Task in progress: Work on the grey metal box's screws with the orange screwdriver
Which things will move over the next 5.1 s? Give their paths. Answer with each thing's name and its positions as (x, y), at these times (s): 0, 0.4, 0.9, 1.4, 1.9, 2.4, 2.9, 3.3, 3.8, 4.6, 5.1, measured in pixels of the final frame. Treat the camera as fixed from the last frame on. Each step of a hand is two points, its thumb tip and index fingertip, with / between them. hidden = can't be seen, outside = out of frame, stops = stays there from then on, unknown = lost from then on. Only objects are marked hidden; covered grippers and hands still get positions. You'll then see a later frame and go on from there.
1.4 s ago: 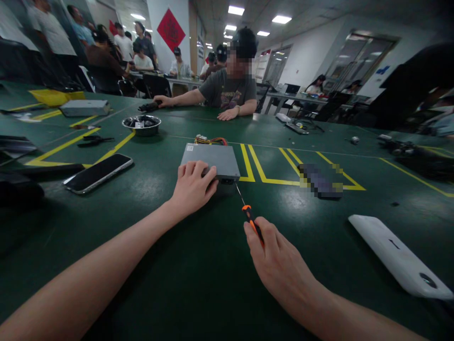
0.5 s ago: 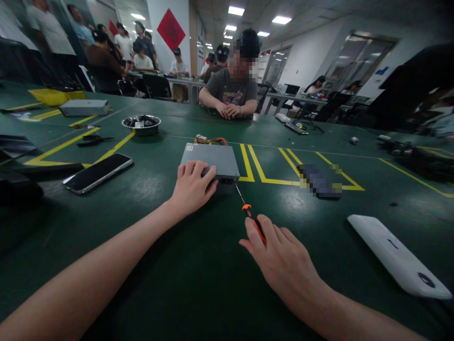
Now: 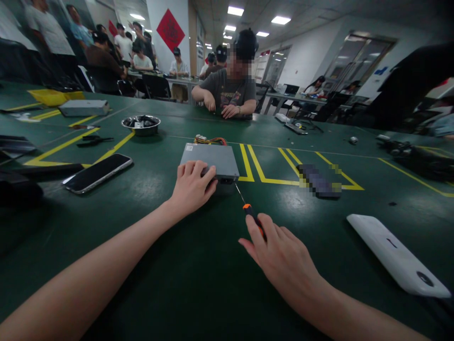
orange and black screwdriver: (249, 211) (251, 211) (248, 212) (235, 211) (236, 210) (223, 215) (221, 215) (224, 212) (228, 212) (225, 212) (229, 208)
right hand: (249, 236)/(248, 218) (251, 234)/(249, 219) (252, 227)/(250, 220) (241, 228)/(238, 218) (243, 225)/(240, 216) (227, 253)/(212, 240) (224, 260)/(218, 242) (228, 252)/(215, 239) (231, 245)/(222, 229) (232, 243)/(218, 231) (235, 238)/(222, 229)

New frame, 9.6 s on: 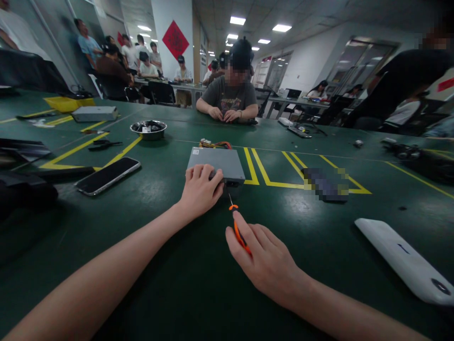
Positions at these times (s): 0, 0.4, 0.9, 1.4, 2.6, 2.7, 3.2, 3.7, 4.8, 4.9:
orange and black screwdriver: (235, 212) (234, 214) (235, 212) (236, 213) (258, 209) (258, 209) (255, 212) stops
right hand: (241, 244)/(228, 232) (241, 245)/(226, 232) (242, 241)/(230, 232) (239, 240)/(233, 229) (266, 232)/(258, 223) (266, 233)/(258, 224) (259, 239)/(253, 224) (264, 240)/(254, 227) (267, 242)/(253, 226) (270, 241)/(254, 225)

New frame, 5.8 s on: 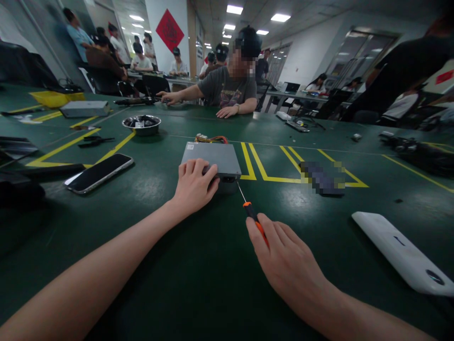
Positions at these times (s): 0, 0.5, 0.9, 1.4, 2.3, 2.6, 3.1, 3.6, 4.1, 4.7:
orange and black screwdriver: (249, 209) (248, 209) (250, 209) (249, 211) (237, 207) (237, 206) (226, 213) (227, 212) (228, 210) (232, 209)
right hand: (266, 238)/(249, 222) (260, 238)/(244, 227) (264, 238)/(247, 224) (262, 241)/(244, 227) (244, 233)/(240, 220) (244, 231)/(241, 218) (232, 251)/(219, 243) (235, 244)/(219, 235) (233, 244)/(220, 234) (230, 245)/(227, 229)

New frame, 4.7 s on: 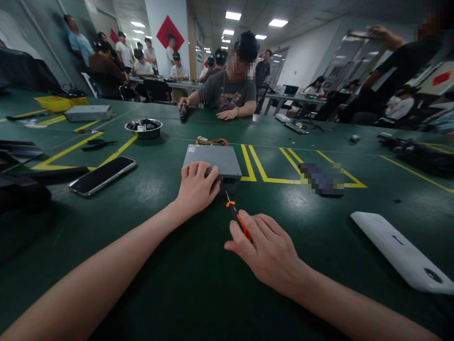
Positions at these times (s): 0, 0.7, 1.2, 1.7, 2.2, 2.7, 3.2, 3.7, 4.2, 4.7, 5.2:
orange and black screwdriver: (233, 209) (230, 213) (228, 212) (228, 212) (231, 212) (230, 211) (233, 209) (236, 208) (254, 205) (254, 205) (251, 211)
right hand: (232, 244)/(229, 228) (235, 244)/(221, 232) (228, 245)/(216, 235) (232, 245)/(216, 234) (238, 240)/(228, 230) (238, 240)/(225, 231) (238, 236)/(231, 225) (244, 235)/(238, 223) (263, 225)/(257, 217) (262, 227)/(257, 218) (257, 236)/(248, 221)

